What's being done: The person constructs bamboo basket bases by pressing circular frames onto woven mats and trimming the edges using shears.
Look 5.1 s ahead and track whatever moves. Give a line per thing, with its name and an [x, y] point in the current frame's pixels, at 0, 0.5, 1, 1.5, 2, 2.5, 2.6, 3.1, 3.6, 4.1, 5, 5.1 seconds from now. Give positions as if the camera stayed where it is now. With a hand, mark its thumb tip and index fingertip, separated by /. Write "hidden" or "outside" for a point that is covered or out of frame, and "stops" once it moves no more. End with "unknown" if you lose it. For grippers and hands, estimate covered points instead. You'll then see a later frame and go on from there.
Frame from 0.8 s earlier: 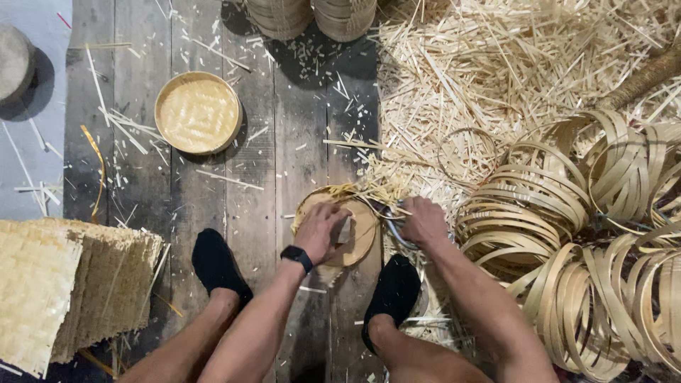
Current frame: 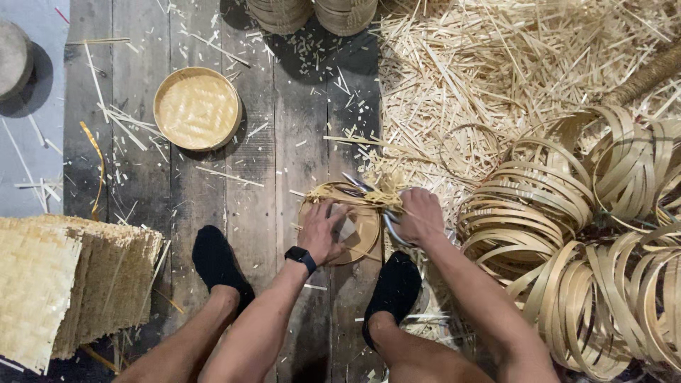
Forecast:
metal shears: [381, 209] [384, 206] [384, 206] [386, 209] [388, 210] [389, 213] [389, 212] [389, 209] [390, 209] [390, 208] [415, 205] [415, 205]
left hand: [345, 244]/[348, 205] [351, 230]/[330, 194] [349, 229]/[332, 196] [339, 237]/[347, 198] [354, 236]/[356, 209] [353, 237]/[358, 212] [353, 236]/[357, 210] [354, 238]/[344, 202] [348, 252]/[353, 213] [344, 251]/[349, 208] [358, 194]/[351, 190] [357, 194]/[349, 191]
right hand: [390, 216]/[408, 204] [401, 215]/[410, 204] [396, 213]/[411, 210] [404, 224]/[415, 209] [405, 225]/[418, 203] [401, 225]/[417, 215] [399, 226]/[415, 217] [409, 223]/[418, 212] [408, 222]/[419, 203] [407, 210]/[416, 200] [372, 225]/[382, 226] [374, 224]/[381, 227]

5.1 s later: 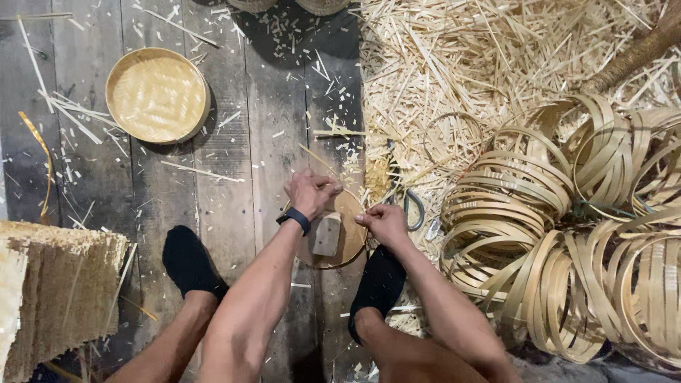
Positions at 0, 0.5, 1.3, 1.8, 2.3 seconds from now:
round bamboo base with block-handled wooden press disc: [328, 227] [325, 226] [324, 224] [323, 214] [342, 207]
left hand: [340, 188]/[331, 185] [290, 208]/[286, 206] [301, 246]/[307, 244] [288, 228]/[283, 209] [324, 207]/[321, 190]
right hand: [358, 219]/[366, 220] [358, 229]/[370, 229] [353, 237]/[356, 243] [352, 230]/[365, 218] [338, 226]/[357, 207]

